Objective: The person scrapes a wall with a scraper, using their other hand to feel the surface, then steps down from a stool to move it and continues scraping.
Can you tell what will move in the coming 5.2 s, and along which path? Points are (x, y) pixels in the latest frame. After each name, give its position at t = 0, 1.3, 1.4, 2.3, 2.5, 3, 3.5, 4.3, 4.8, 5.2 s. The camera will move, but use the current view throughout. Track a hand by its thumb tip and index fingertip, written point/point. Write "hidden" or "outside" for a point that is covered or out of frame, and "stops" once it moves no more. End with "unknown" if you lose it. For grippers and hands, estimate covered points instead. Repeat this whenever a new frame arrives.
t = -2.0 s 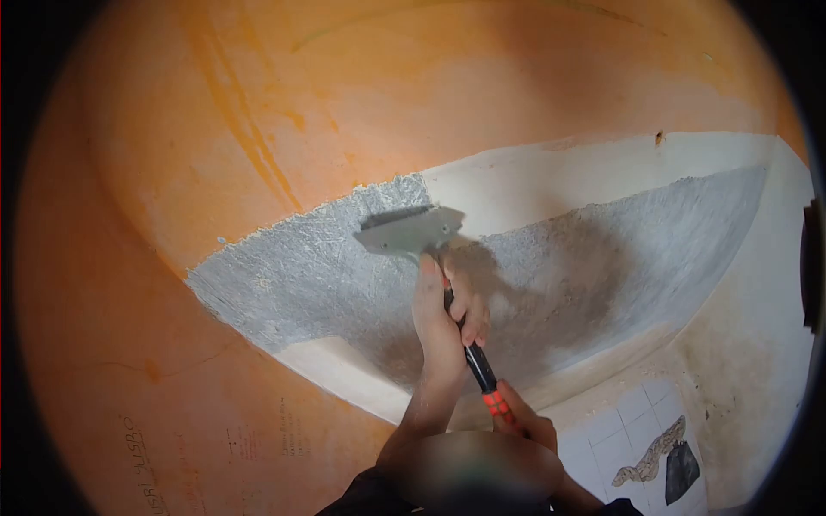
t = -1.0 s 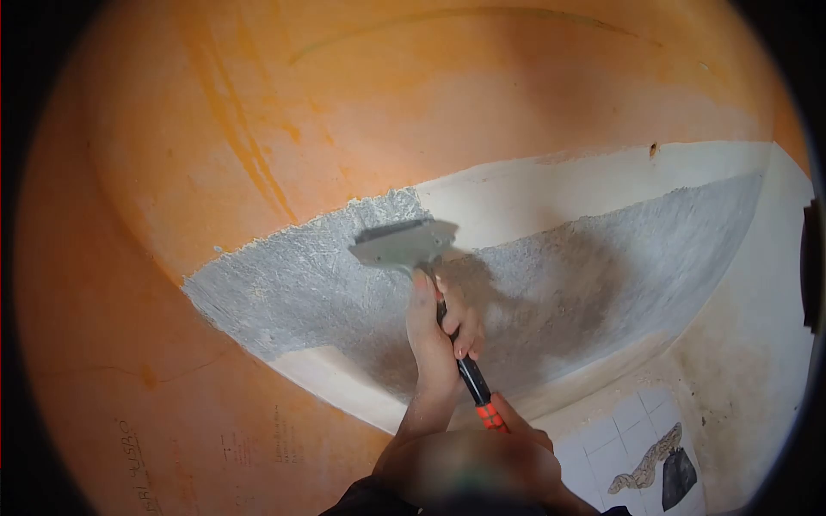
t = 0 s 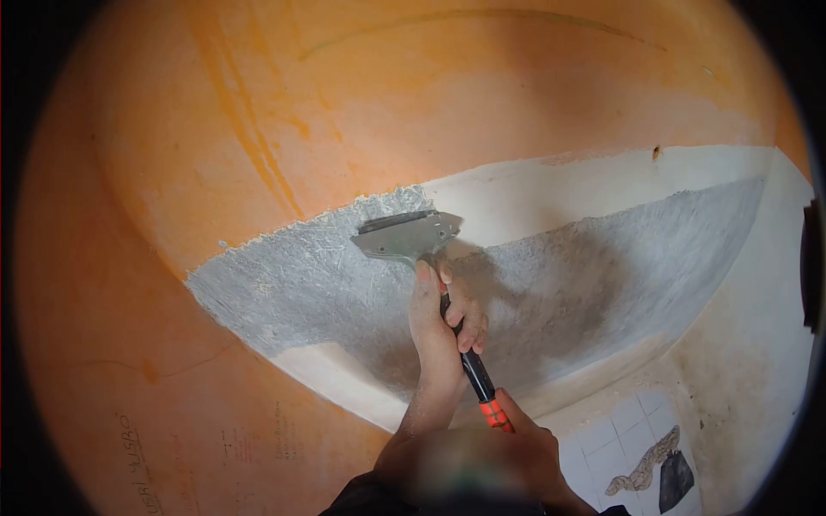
gray wall scraper with black and orange handle: (447, 306) (441, 298) (441, 291) (440, 301) (442, 301) (461, 356) (461, 339) (460, 344) (463, 343) (463, 336)
left hand: (412, 266)/(448, 271) (410, 258)/(446, 266) (408, 250)/(442, 255) (405, 251)/(440, 261) (403, 255)/(441, 266) (448, 322)/(467, 333) (437, 308)/(465, 315) (436, 312)/(462, 318) (440, 311)/(467, 318) (437, 305)/(466, 309)
right hand: (498, 432)/(499, 389) (499, 435)/(502, 385) (498, 435)/(502, 382) (499, 438)/(500, 387) (500, 442)/(499, 392) (481, 447)/(493, 413) (488, 436)/(499, 403) (493, 447)/(499, 415) (499, 446)/(503, 413) (500, 445)/(505, 411)

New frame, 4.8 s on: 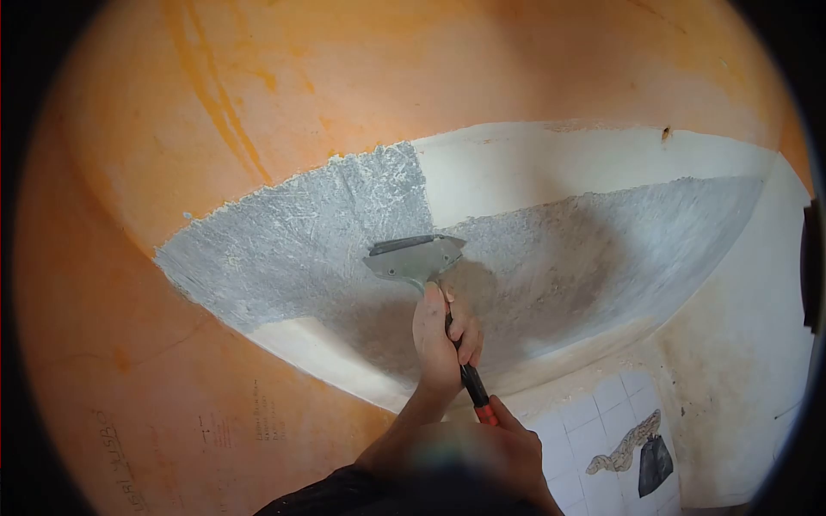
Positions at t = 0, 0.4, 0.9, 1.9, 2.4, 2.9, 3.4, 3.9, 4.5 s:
gray wall scraper with black and orange handle: (449, 324) (449, 317) (447, 313) (445, 308) (442, 310) (442, 303) (439, 290) (436, 272) (437, 277)
left hand: (424, 288)/(455, 297) (422, 281)/(454, 287) (420, 278)/(452, 284) (416, 266)/(453, 274) (410, 265)/(447, 272) (409, 259)/(448, 265) (404, 248)/(444, 249) (395, 234)/(438, 241) (401, 235)/(441, 237)
right hand: (486, 434)/(490, 400) (487, 434)/(492, 398) (485, 432)/(491, 396) (491, 432)/(494, 392) (486, 429)/(493, 387) (490, 427)/(494, 383) (495, 424)/(500, 379) (490, 419)/(498, 369) (497, 429)/(496, 378)

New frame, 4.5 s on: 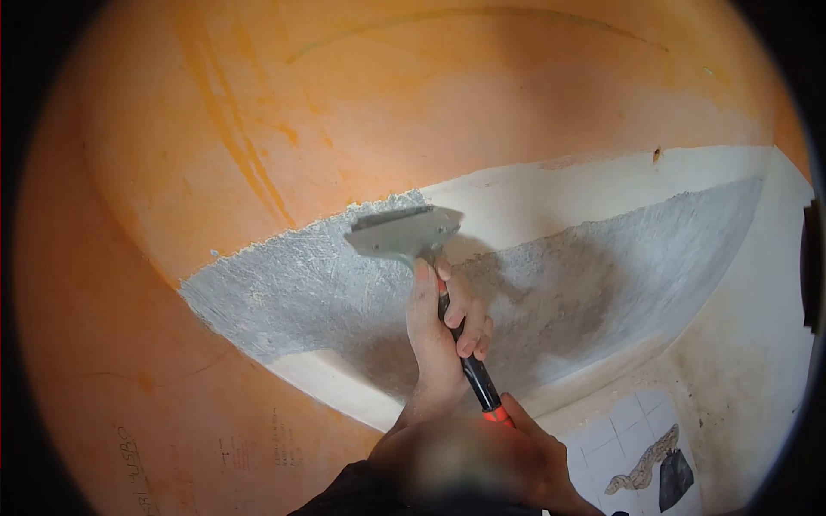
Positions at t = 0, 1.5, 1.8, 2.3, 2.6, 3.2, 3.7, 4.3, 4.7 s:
gray wall scraper with black and orange handle: (447, 310) (442, 305) (443, 303) (444, 304) (448, 304) (491, 336) (490, 344) stops
left hand: (414, 274)/(449, 274) (412, 266)/(448, 270) (406, 259)/(446, 265) (409, 258)/(446, 262) (408, 263)/(447, 271) (464, 335)/(457, 316) (433, 341)/(402, 308) (452, 331)/(393, 299) (452, 330)/(390, 298)
right hand: (506, 445)/(504, 399) (502, 451)/(507, 395) (501, 448)/(505, 395) (506, 448)/(509, 394) (501, 442)/(504, 394) (502, 418)/(504, 386) (492, 425)/(500, 392) stops

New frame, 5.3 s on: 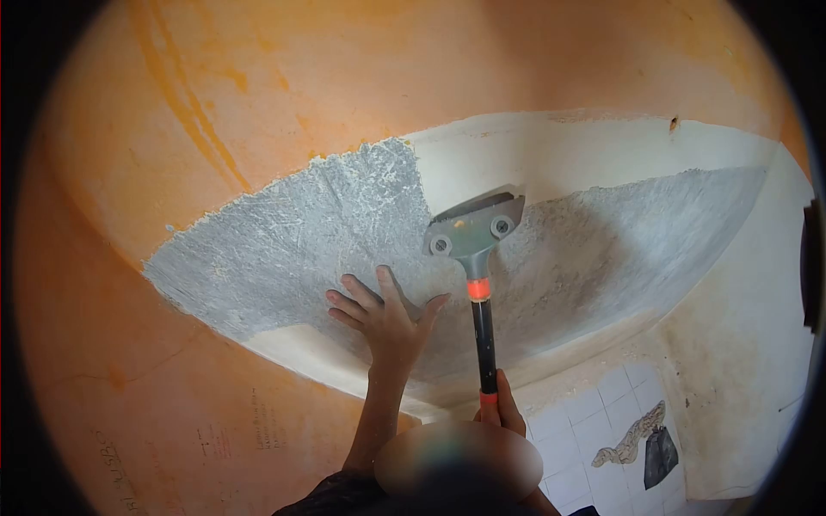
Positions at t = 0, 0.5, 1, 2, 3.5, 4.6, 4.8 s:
gray wall scraper with black and orange handle: (483, 315) (482, 313) (481, 308) (483, 305) (475, 295) stops

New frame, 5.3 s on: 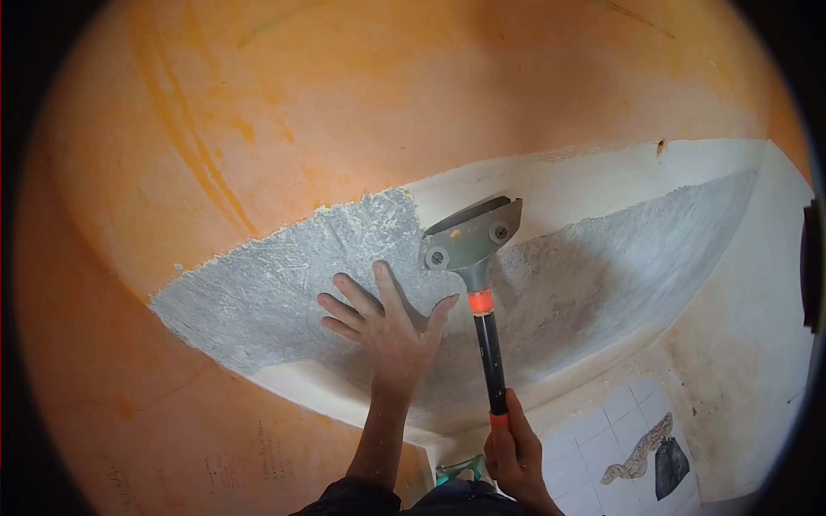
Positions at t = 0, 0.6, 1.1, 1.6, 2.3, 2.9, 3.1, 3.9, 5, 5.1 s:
gray wall scraper with black and orange handle: (487, 329) (484, 328) (483, 320) (486, 322) (488, 315) (500, 308) (500, 309) (493, 301) (486, 305) (482, 300)
right hand: (500, 431)/(510, 392) (496, 428)/(505, 390) (498, 424)/(508, 386) (500, 426)/(509, 387) (505, 421)/(515, 378) (525, 418)/(531, 375) (522, 413)/(528, 370) (517, 413)/(521, 367) (511, 410)/(517, 367) (509, 411)/(515, 370)

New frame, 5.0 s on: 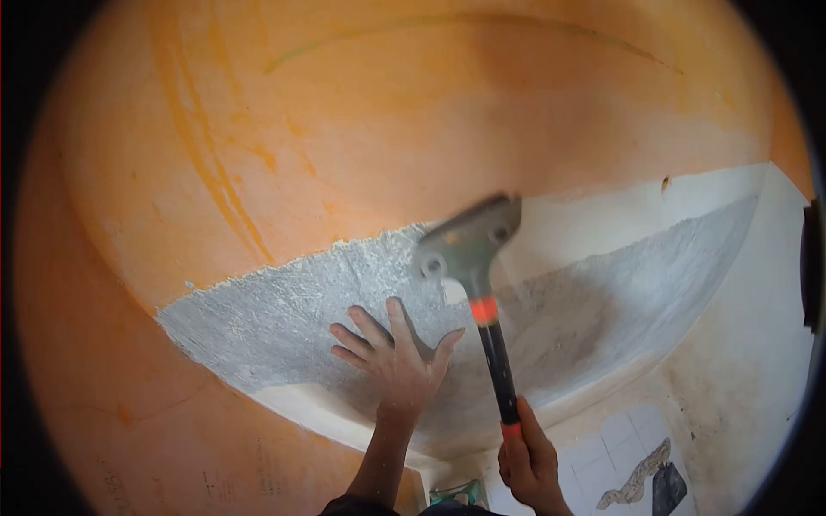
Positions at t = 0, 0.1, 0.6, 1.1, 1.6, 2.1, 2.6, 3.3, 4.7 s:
gray wall scraper with black and orange handle: (492, 338) (488, 333) (498, 328) (503, 335) (497, 330) (465, 367) (446, 402) (439, 393) (452, 393)
right hand: (512, 438)/(519, 398) (510, 439)/(517, 400) (521, 436)/(525, 395) (519, 434)/(526, 391) (520, 437)/(526, 398) (487, 457)/(493, 429) (464, 478)/(474, 450) (466, 487)/(475, 454) (485, 490)/(492, 452)

